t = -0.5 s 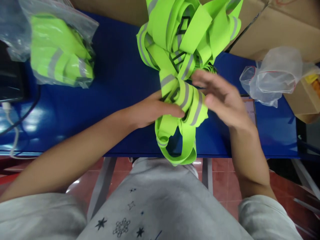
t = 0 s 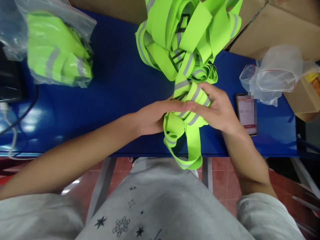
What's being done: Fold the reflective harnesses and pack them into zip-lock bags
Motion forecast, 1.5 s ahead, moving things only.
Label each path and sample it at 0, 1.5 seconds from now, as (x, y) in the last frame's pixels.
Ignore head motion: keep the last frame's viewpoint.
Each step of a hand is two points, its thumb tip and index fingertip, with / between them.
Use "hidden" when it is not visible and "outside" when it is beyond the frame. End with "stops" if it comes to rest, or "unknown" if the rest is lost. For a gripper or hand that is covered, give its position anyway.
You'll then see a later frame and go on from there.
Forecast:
neon green reflective harness: (186, 117) (176, 109)
left hand: (198, 112)/(197, 110) (187, 85)/(193, 93)
right hand: (185, 105)/(186, 93) (179, 115)/(166, 90)

